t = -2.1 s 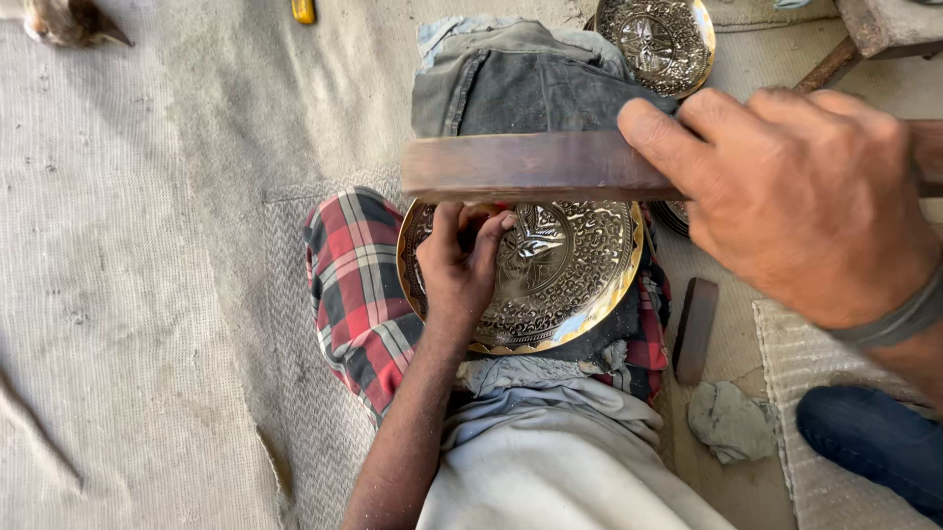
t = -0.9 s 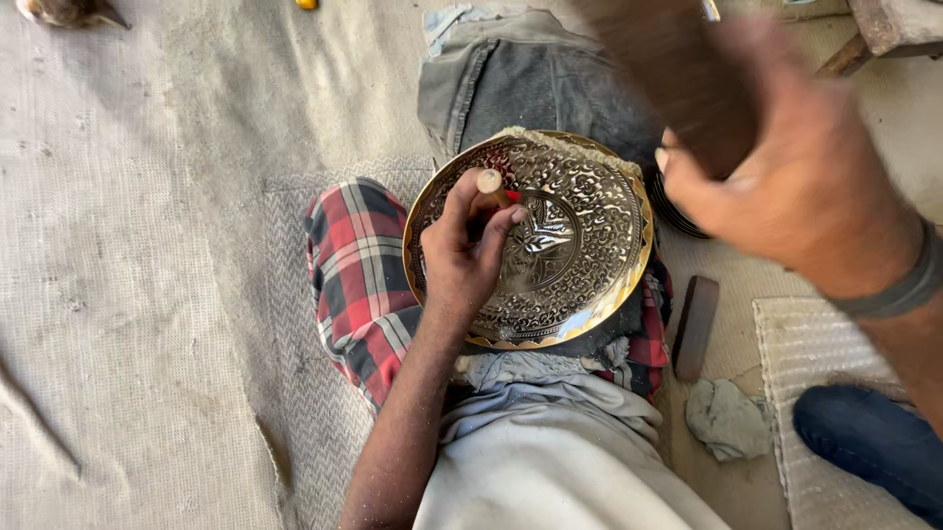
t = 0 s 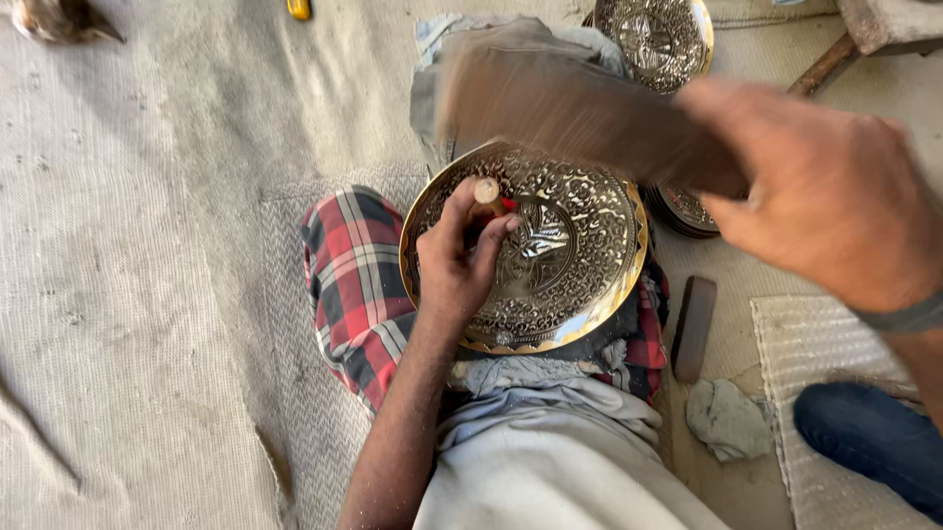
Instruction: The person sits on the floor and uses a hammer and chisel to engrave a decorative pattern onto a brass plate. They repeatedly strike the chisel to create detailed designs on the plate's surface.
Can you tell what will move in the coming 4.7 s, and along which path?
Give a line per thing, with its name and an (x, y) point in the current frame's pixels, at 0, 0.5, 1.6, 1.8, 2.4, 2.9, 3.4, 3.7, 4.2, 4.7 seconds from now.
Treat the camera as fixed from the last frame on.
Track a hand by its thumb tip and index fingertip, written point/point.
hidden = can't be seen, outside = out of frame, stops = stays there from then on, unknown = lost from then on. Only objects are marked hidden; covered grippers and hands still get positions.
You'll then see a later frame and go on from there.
wooden mallet bar: (648, 135) (668, 187) (676, 206) (621, 246) (693, 273) (658, 250) (728, 194) (712, 192) (727, 176) (712, 191)
orange-handled chisel with red band: (494, 200) (498, 210) (742, 417) (376, 252) (512, 199) (530, 192) (517, 199) (516, 198) (527, 186) (532, 187)
large engraved brass plate: (525, 246) (525, 246) (526, 256) (497, 278) (514, 253) stops
left hand: (503, 219)/(479, 179) (512, 225)/(497, 194) (634, 443)/(658, 431) (396, 237)/(348, 212) (527, 221)/(507, 175) (544, 204)/(528, 154) (533, 206)/(518, 165) (531, 206)/(520, 179) (537, 207)/(526, 166) (539, 209)/(529, 170)
right hand: (702, 191)/(680, 111) (722, 226)/(700, 141) (624, 265)/(664, 213) (586, 294)/(611, 261) (628, 314)/(657, 294) (676, 279)/(707, 221) (741, 213)/(729, 128) (747, 224)/(761, 146) (749, 238)/(778, 147) (751, 238)/(752, 159)

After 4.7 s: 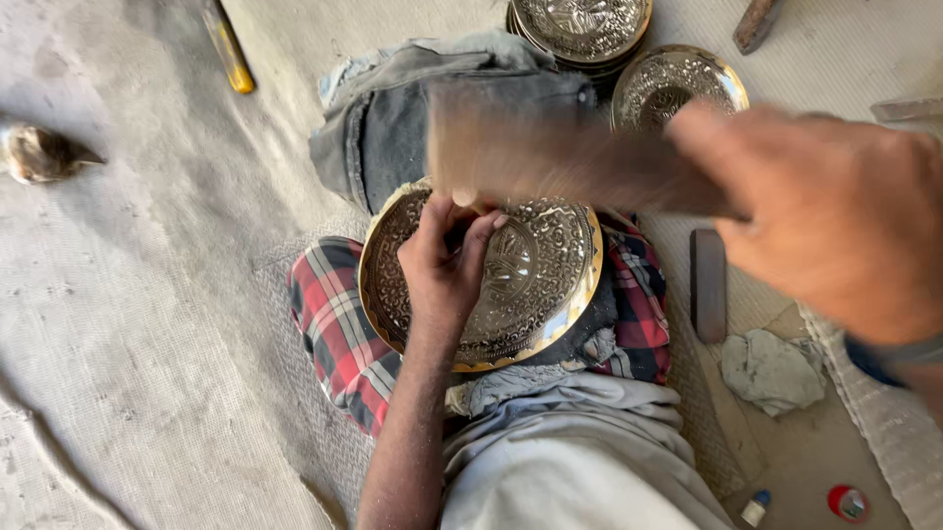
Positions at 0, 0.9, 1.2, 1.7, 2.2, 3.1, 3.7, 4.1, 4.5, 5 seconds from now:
wooden mallet bar: (648, 169) (670, 129) (657, 178) (654, 183) (657, 187) (739, 127) (673, 178) (657, 197) (676, 168) (661, 177)
orange-handled chisel with red band: (474, 206) (484, 204) (482, 213) (483, 219) stops
left hand: (491, 224)/(464, 192) (498, 226)/(471, 194) (493, 226)/(466, 187) (496, 224)/(468, 181) (500, 226)/(478, 186) (504, 232)/(485, 191) (508, 231)/(489, 181) (508, 233)/(491, 179) (502, 234)/(485, 189) (503, 235)/(483, 183)
right hand: (709, 208)/(676, 127) (710, 205)/(689, 136) (707, 196)/(690, 132) (708, 205)/(694, 122) (701, 204)/(692, 146) (698, 208)/(707, 123) (693, 212)/(708, 138) (706, 232)/(692, 155) (698, 210)/(719, 130) (697, 211)/(689, 127)

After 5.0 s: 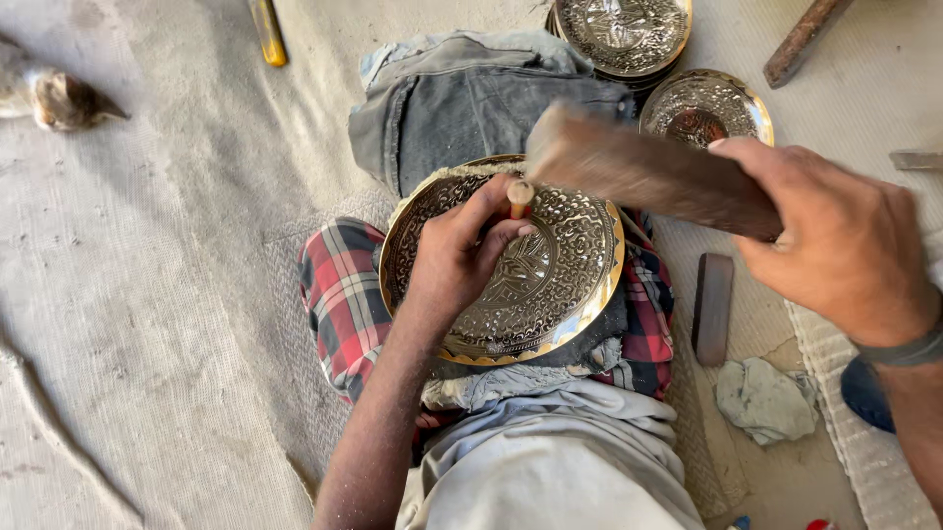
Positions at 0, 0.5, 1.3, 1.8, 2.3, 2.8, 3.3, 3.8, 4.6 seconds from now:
wooden mallet bar: (700, 185) (710, 175) (686, 212) (740, 191) (689, 219) (704, 215) (712, 266) (705, 252) (725, 196)
orange-handled chisel with red band: (519, 206) (520, 202) (526, 204) (527, 203) (531, 206) (529, 206) (499, 196) (568, 186) (572, 187)
left hand: (530, 226)/(518, 172) (528, 228)/(518, 172) (534, 228)/(528, 170) (534, 229)/(534, 168) (534, 233)/(539, 170) (533, 234)/(543, 174) (512, 224)/(496, 166) (566, 218)/(586, 158) (562, 210)/(584, 159)
right hand: (730, 224)/(737, 138) (737, 240)/(730, 164) (726, 246)/(747, 179) (720, 248)/(751, 181) (713, 260)/(738, 184) (705, 264)/(725, 196) (637, 310)/(681, 267) (683, 288)/(716, 245) (692, 252)/(729, 211)

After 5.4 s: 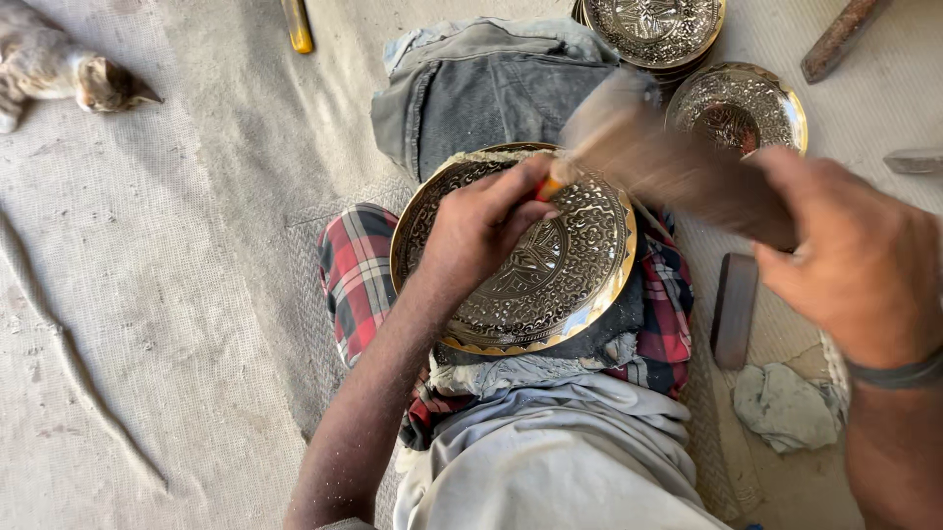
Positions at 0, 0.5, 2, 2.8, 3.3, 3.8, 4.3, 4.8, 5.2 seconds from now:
wooden mallet bar: (715, 187) (710, 244) (727, 146) (685, 193) (696, 189) (797, 172) (736, 227) (804, 233) (715, 228)
orange-handled chisel with red band: (548, 185) (527, 182) (526, 182) (524, 195) (521, 192) (526, 189) (516, 184) (566, 180) (582, 186)
left hand: (554, 213)/(547, 155) (533, 211)/(523, 151) (535, 210)/(529, 153) (535, 215)/(526, 161) (531, 217)/(525, 157) (533, 224)/(526, 165) (531, 218)/(525, 168) (565, 213)/(576, 150) (575, 216)/(594, 158)
right hand: (746, 227)/(757, 173) (643, 293)/(689, 263) (728, 182)/(760, 153) (721, 225)/(727, 143) (703, 224)/(720, 188) (708, 231)/(740, 187) (661, 286)/(699, 229) (712, 272)/(774, 218) (711, 268)/(748, 215)

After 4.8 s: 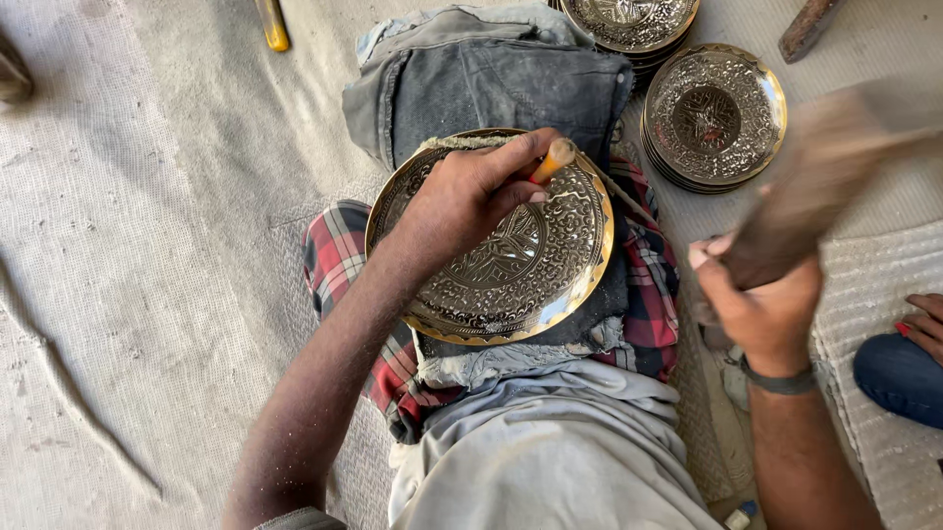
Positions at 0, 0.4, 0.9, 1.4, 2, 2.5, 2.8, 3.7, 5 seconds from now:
wooden mallet bar: (788, 213) (701, 212) (747, 212) (698, 223) (687, 231) (754, 220) (676, 239) (684, 228) hidden
orange-handled chisel with red band: (545, 168) (562, 174) (568, 182) (570, 191) (568, 200) (561, 201) (560, 210) (543, 213) (411, 107)
left hand: (546, 202)/(554, 138) (556, 204)/(573, 145) (558, 206)/(584, 158) (553, 210)/(587, 169) (553, 217)/(592, 180) (546, 222)/(584, 183) (541, 230)/(580, 186) (531, 231)/(571, 189) (419, 128)/(405, 95)
right hand: (698, 257)/(758, 200) (698, 252)/(733, 198) (686, 270)/(716, 230) (683, 267)/(716, 233) (686, 262)/(715, 229) (685, 265)/(715, 238) (684, 274)/(715, 239) (678, 270)/(709, 235) (572, 142)/(562, 123)

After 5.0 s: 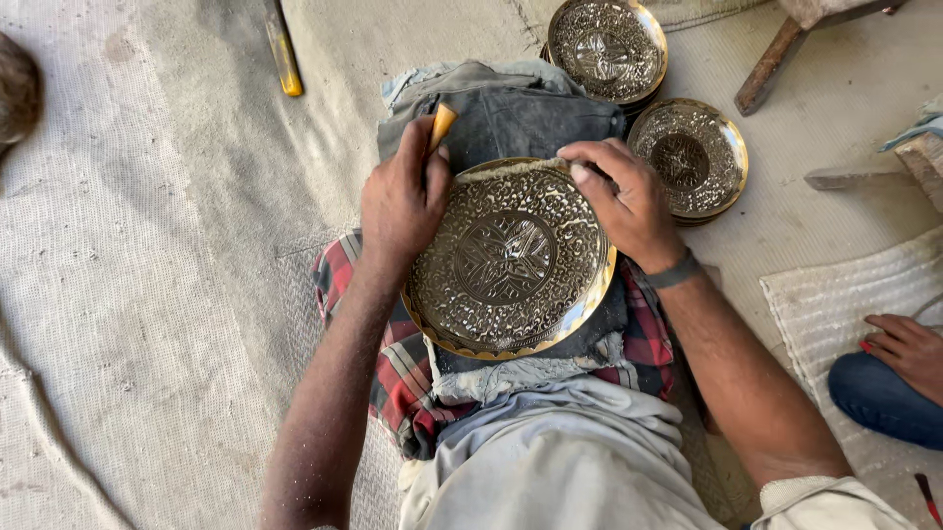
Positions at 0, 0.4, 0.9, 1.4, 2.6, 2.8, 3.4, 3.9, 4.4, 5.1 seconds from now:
wooden mallet bar: hidden hidden (677, 317) (666, 214) (619, 151) (613, 117) (771, 103) (651, 152) (690, 108) (668, 158)
orange-handled chisel with red band: (438, 132) (460, 224) (488, 190) (498, 180) (501, 190) (501, 179) (504, 182) stops
large engraved brass plate: (505, 258) (508, 237) stops
left hand: (443, 151)/(434, 122) (462, 241)/(457, 206) (508, 207)/(476, 169) (514, 204)/(489, 162) (514, 197)/(494, 175) (511, 202)/(490, 169) (516, 204)/(491, 162) (520, 205)/(502, 182) (516, 205)/(498, 163) (517, 208)/(504, 160)
right hand: (574, 169)/(565, 153) (662, 240)/(672, 228) (662, 338)/(674, 321) (705, 246)/(724, 179) (684, 179)/(655, 102) (667, 174)/(650, 110) (677, 155)/(710, 97) (706, 177)/(693, 116) (715, 176)/(695, 94) (712, 191)/(698, 106)

